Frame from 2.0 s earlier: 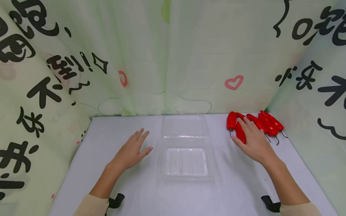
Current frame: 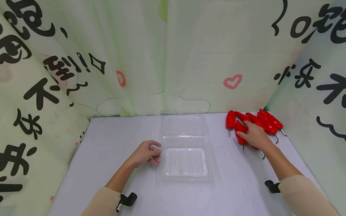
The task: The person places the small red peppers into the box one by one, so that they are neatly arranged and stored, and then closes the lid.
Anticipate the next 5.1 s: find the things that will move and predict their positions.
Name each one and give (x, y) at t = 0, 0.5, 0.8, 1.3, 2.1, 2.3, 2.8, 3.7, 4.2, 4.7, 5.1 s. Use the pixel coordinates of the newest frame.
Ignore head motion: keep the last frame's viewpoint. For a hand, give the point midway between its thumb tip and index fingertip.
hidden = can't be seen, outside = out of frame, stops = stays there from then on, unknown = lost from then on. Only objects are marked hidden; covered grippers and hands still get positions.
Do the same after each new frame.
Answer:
small red pepper: (241, 133) (240, 133) (238, 133) (237, 133) (239, 133) (240, 132) (241, 131) (222, 131) (208, 133) (193, 136) (187, 143)
right hand: (244, 129) (243, 130) (242, 132) (242, 133) (243, 132) (244, 131) (245, 130) (227, 131) (214, 134) (199, 138) (193, 144)

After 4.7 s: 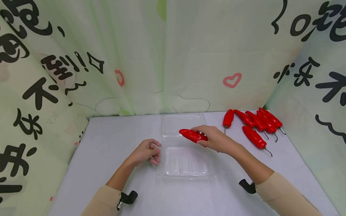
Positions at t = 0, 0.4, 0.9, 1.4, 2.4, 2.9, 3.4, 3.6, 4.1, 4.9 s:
small red pepper: (193, 136) (187, 142) (183, 148) stops
right hand: (199, 137) (192, 143) (189, 148) (189, 149) (189, 148) (190, 148) (189, 148) (189, 147) (191, 147) (210, 140)

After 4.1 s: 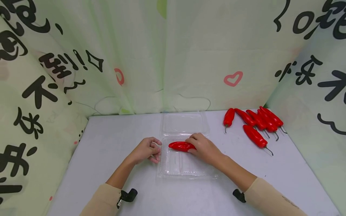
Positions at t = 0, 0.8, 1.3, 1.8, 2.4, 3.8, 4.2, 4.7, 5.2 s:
small red pepper: (255, 136) (255, 136) (255, 136) (255, 136) (254, 135) (254, 136) (256, 136) (253, 132) (244, 130)
right hand: (191, 146) (211, 139) (229, 135) (246, 133) (252, 136) (255, 138) (257, 138) (256, 135) (247, 133)

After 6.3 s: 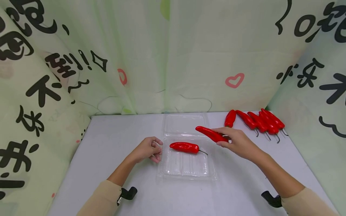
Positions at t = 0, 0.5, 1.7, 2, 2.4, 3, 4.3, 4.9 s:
small red pepper: (212, 135) (199, 139) (186, 152) (186, 153) stops
right hand: (219, 137) (205, 141) (194, 152) (193, 153) (192, 154) (193, 155) (194, 155) (201, 146)

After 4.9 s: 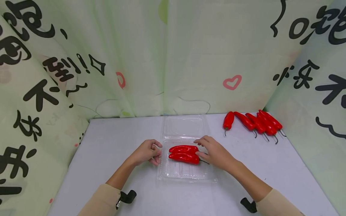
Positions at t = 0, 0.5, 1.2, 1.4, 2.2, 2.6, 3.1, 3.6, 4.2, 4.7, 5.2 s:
small red pepper: (229, 121) (229, 121) (229, 121) (229, 121) (229, 121) (231, 121) (231, 121) (232, 120) (233, 123) (227, 128) (218, 133)
right hand: (200, 148) (213, 134) (228, 120) (228, 120) (230, 124) (234, 125) (235, 125) (236, 123) (239, 126) (233, 132) (226, 137)

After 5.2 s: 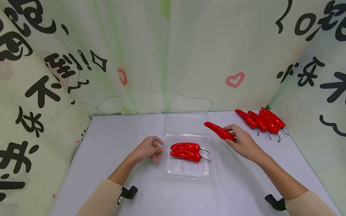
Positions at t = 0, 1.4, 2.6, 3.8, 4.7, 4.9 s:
small red pepper: (220, 131) (194, 154) (187, 162) stops
right hand: (228, 135) (202, 154) (196, 163) stops

